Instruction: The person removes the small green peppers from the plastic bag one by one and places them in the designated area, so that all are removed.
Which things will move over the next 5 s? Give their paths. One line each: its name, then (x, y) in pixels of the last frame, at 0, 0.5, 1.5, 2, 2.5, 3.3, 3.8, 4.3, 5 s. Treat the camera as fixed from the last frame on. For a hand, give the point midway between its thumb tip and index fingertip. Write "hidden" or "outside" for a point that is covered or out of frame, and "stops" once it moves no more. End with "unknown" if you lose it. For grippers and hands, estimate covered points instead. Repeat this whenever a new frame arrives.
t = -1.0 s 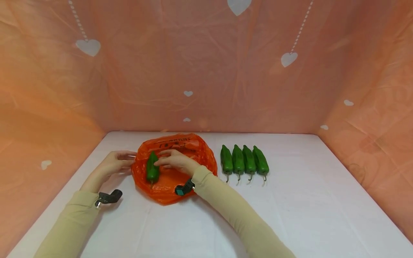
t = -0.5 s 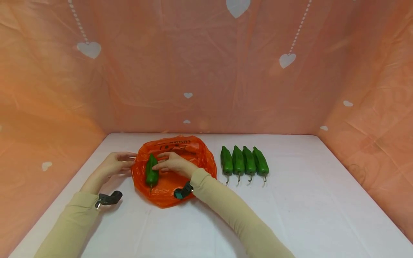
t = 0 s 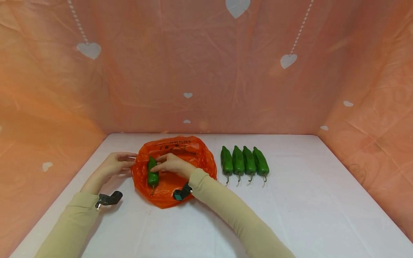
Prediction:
small green pepper: (153, 173) (152, 173) (158, 170) (162, 168) (173, 159) (192, 153) (208, 150) (224, 148) (246, 144)
right hand: (150, 166) (150, 166) (157, 162) (162, 158) (172, 150) (189, 143) (206, 141) (222, 139) (246, 136)

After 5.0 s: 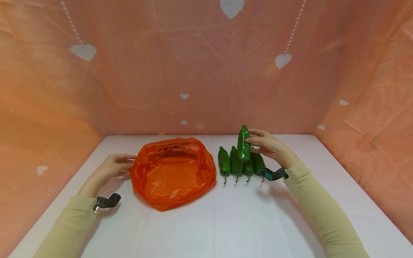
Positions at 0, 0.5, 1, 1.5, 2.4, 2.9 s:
small green pepper: (244, 145) (259, 149) (271, 152) (271, 159) (269, 162) (269, 162)
right hand: (243, 136) (258, 140) (269, 144) (268, 151) stops

